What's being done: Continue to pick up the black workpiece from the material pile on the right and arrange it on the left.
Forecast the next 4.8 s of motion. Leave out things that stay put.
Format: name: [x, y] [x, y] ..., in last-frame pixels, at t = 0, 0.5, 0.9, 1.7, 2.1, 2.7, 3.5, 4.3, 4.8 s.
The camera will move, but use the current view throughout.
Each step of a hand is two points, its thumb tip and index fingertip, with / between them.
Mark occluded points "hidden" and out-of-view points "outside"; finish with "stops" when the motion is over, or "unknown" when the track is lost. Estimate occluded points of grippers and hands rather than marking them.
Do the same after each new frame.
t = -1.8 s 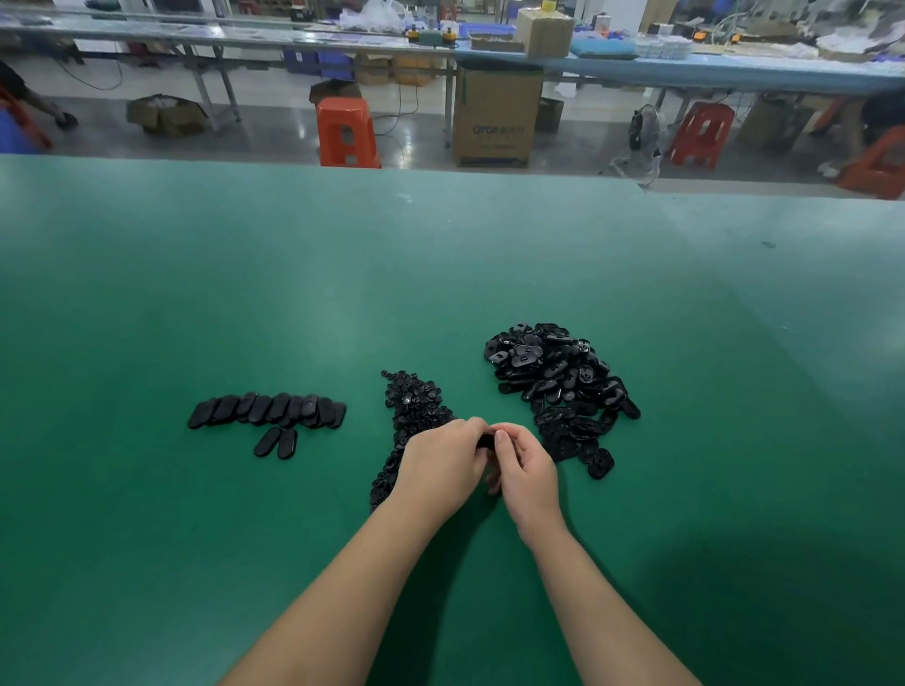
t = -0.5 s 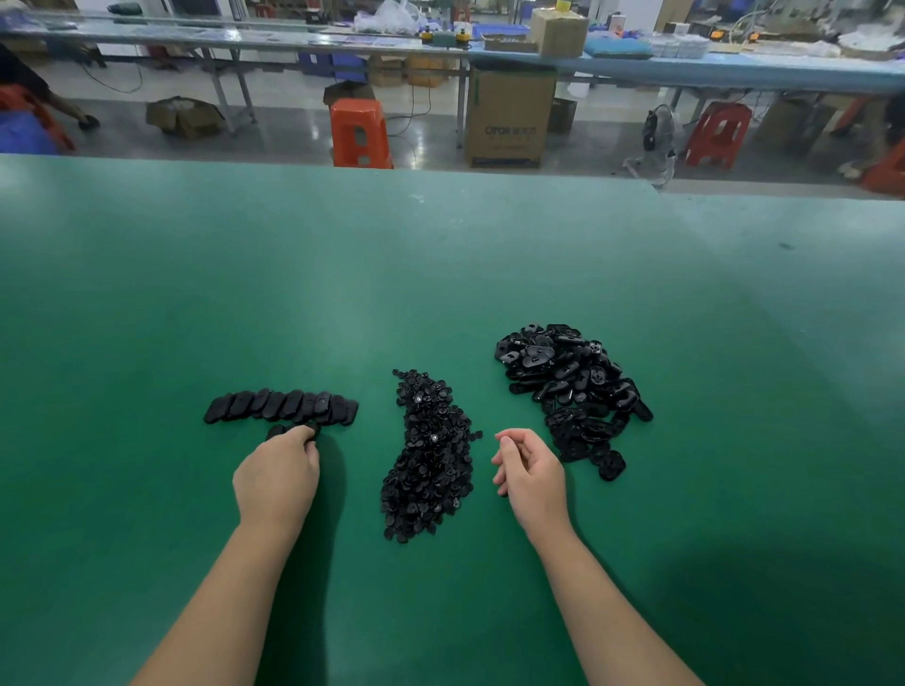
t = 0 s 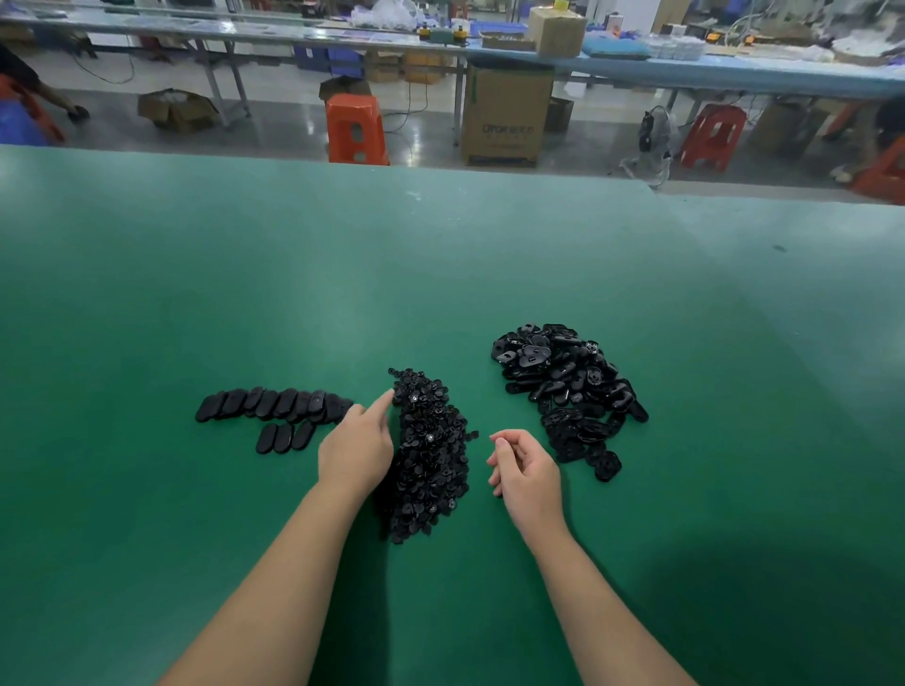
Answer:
black oval plastic shell: hidden hidden hidden [558, 428] [552, 429] [504, 430] [484, 437] [490, 432] [495, 434]
small black button: hidden [396, 418] [383, 416] [371, 428] [371, 430] [365, 424] [374, 419] [476, 427] hidden
left hand: [376, 412]/[387, 384] [377, 434]/[393, 420] [371, 431]/[376, 413] [375, 425]/[378, 424] [375, 427]/[377, 428] [370, 424]/[373, 419] [366, 424]/[376, 413] [469, 430]/[475, 427] [475, 432]/[482, 432]
right hand: [501, 444]/[488, 446] [499, 444]/[486, 447] [498, 446]/[486, 448] [568, 433]/[562, 412] [555, 426]/[554, 427] [509, 436]/[510, 418] [498, 442]/[490, 433] stops

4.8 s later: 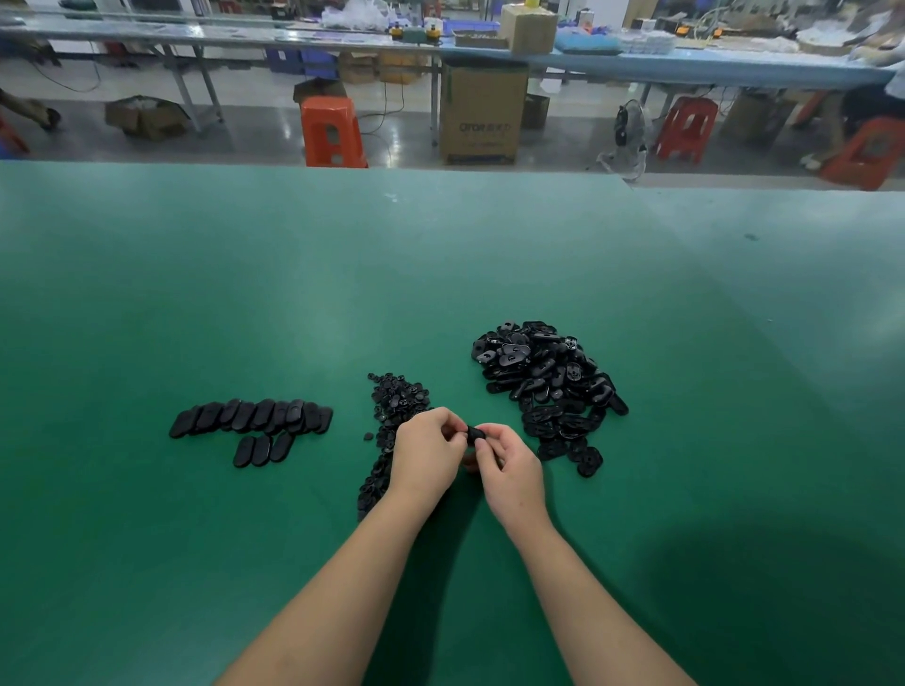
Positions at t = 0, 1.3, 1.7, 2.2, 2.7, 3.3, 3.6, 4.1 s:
black oval plastic shell: [475, 436] [482, 436] [488, 435] [483, 435] [281, 435] [227, 450] stops
left hand: [457, 434]/[463, 434] [470, 437]/[474, 438] [475, 432]/[475, 434] [473, 434]/[479, 416] [284, 440]/[275, 436] [227, 453]/[217, 442] [346, 427]/[353, 423] [361, 434]/[367, 431]
right hand: [481, 443]/[472, 435] [486, 441]/[476, 434] [486, 439]/[479, 435] [488, 438]/[480, 433] [490, 435]/[487, 424] [488, 437]/[482, 429] [488, 437]/[479, 432] [488, 442]/[478, 438]

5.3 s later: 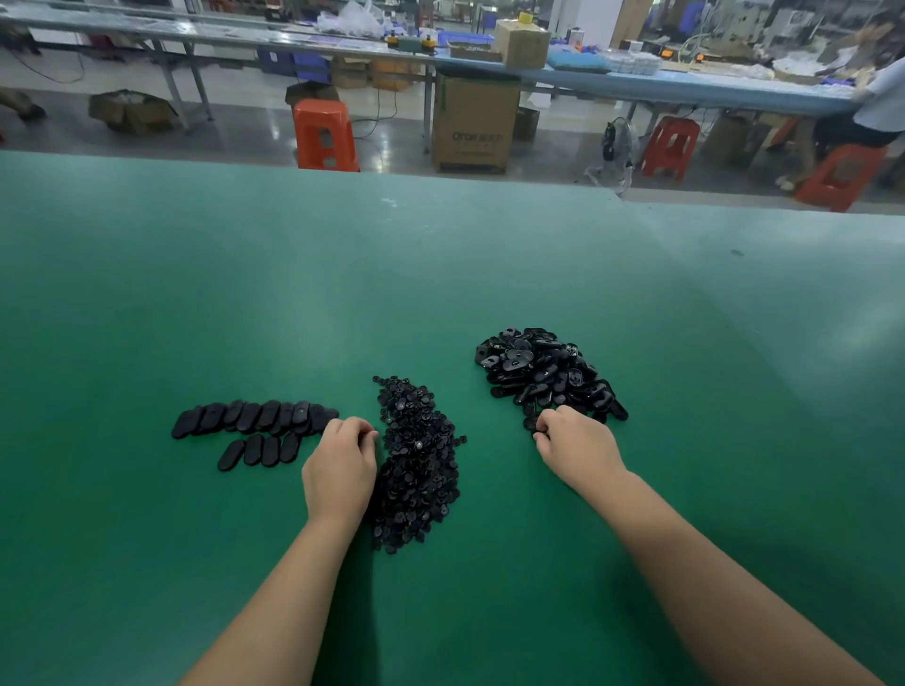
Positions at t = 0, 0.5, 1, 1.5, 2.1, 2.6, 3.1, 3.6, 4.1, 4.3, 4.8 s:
black oval plastic shell: hidden [545, 437] [533, 394] [505, 428] [501, 432] [496, 433] [504, 434] stops
small black button: hidden hidden hidden hidden [440, 399] [478, 421] hidden hidden hidden hidden hidden
left hand: [366, 430]/[367, 437] [362, 429]/[365, 438] [360, 428]/[363, 434] [356, 431]/[362, 427] [439, 408]/[439, 401] [467, 422]/[474, 422] [484, 435]/[492, 436] [483, 433]/[491, 438] [495, 437]/[494, 435] [492, 438]/[497, 439] [493, 439]/[490, 442]
right hand: [537, 428]/[543, 423] [538, 432]/[542, 422] [533, 398]/[529, 392] [507, 435]/[504, 431] [509, 442]/[500, 431] [507, 441]/[498, 434] [503, 441]/[497, 434] [503, 442]/[494, 435] [505, 442]/[498, 440] stops

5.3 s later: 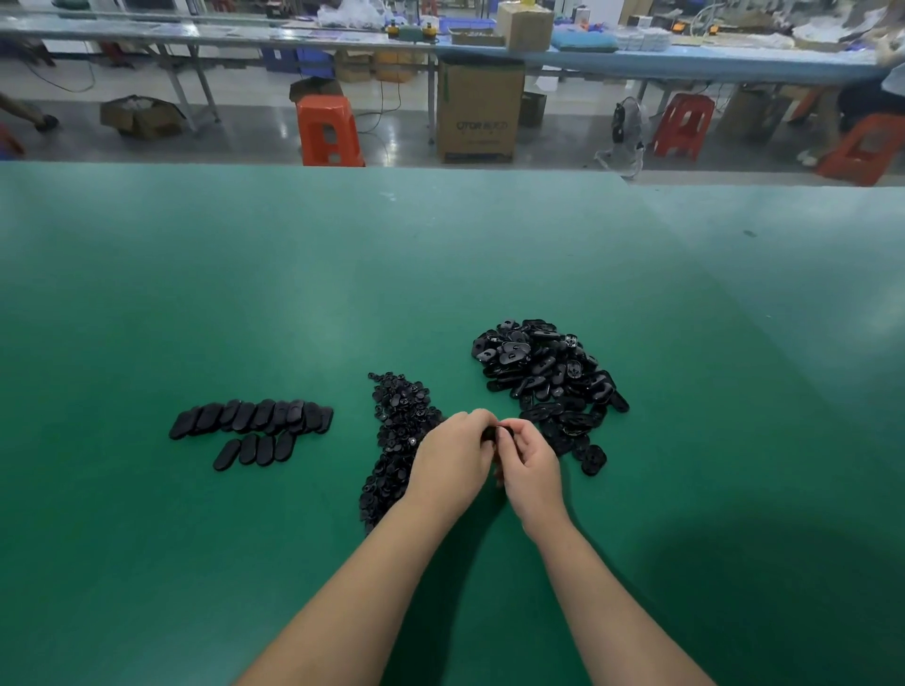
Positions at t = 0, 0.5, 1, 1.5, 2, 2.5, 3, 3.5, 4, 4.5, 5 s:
black oval plastic shell: [492, 433] [265, 434] [214, 444] stops
black oval plastic shell: hidden hidden hidden hidden hidden hidden hidden [533, 424] [517, 409] [487, 439] [486, 442]
left hand: [486, 433]/[490, 419] [267, 440]/[258, 429] [201, 462]/[204, 445] [257, 440]/[262, 420] [361, 432]/[369, 422] [381, 428]/[375, 408] [398, 427]/[379, 400] [397, 426]/[382, 404] [390, 428]/[381, 404] [376, 429]/[378, 417] [361, 439]/[368, 422]
right hand: [499, 432]/[491, 435] [500, 433]/[489, 432] [499, 435]/[488, 434] [498, 435]/[488, 435] [496, 441]/[484, 439] [488, 446]/[477, 443] [527, 407]/[530, 383] [530, 423]/[526, 417] [519, 422]/[501, 402] [492, 448]/[485, 435] [490, 451]/[481, 439]

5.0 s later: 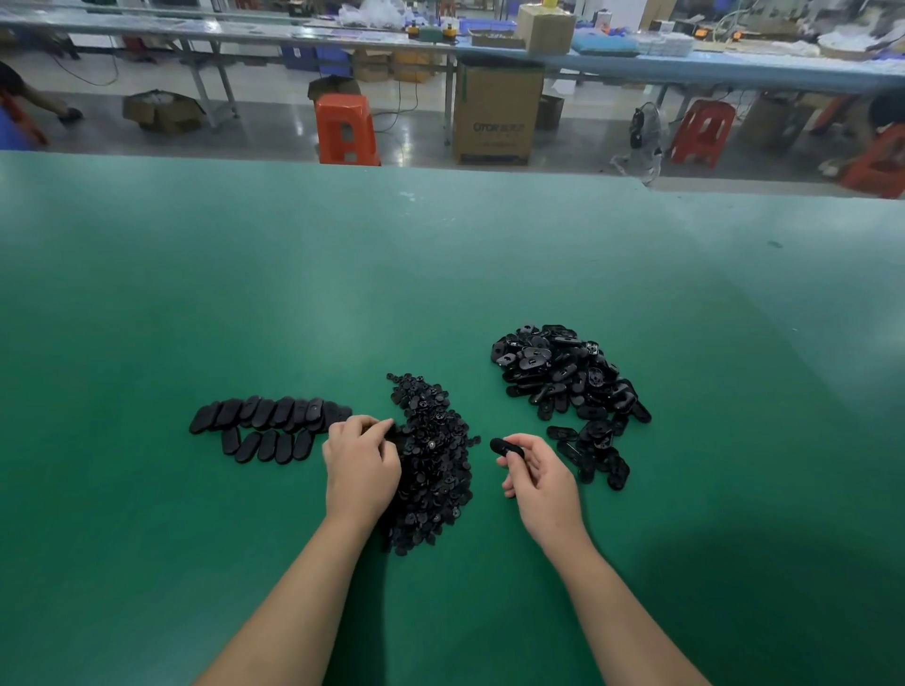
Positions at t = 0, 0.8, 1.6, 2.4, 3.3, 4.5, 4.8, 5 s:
small black button: [392, 429] [379, 428] [490, 433] hidden hidden hidden hidden hidden
left hand: [379, 441]/[387, 423] [374, 430]/[379, 430] [481, 434]/[491, 435] [492, 445]/[501, 438] [504, 443]/[510, 446] [510, 448]/[503, 454] [504, 448]/[507, 454] [503, 449]/[508, 454]

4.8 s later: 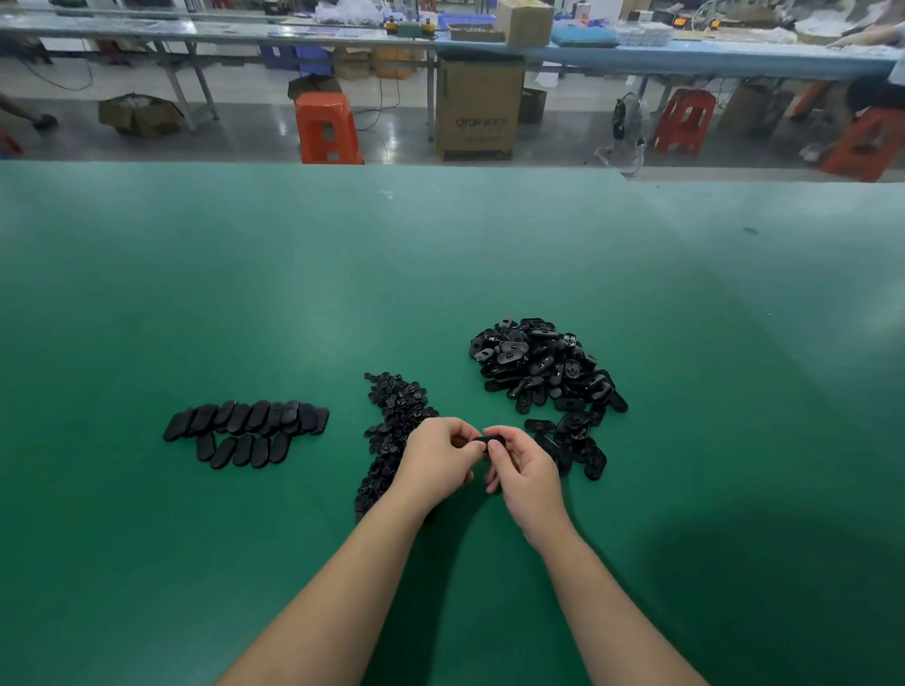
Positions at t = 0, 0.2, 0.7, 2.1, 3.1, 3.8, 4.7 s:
black oval plastic shell: [491, 441] [491, 442] [492, 442] [303, 449] [290, 449] stops
black oval plastic shell: hidden hidden hidden [537, 426] [537, 426] [536, 423] [485, 430]
left hand: [479, 443]/[482, 449] [479, 445]/[483, 449] [479, 442]/[480, 448] [309, 464]/[302, 458] [360, 435]/[366, 431] [347, 429]/[351, 435] [357, 435]/[361, 433]
right hand: [493, 446]/[483, 438] [495, 447]/[483, 444] [491, 447]/[483, 445] [499, 442]/[484, 444] [486, 452]/[473, 454] [532, 423]/[533, 410] [484, 439]/[486, 412]

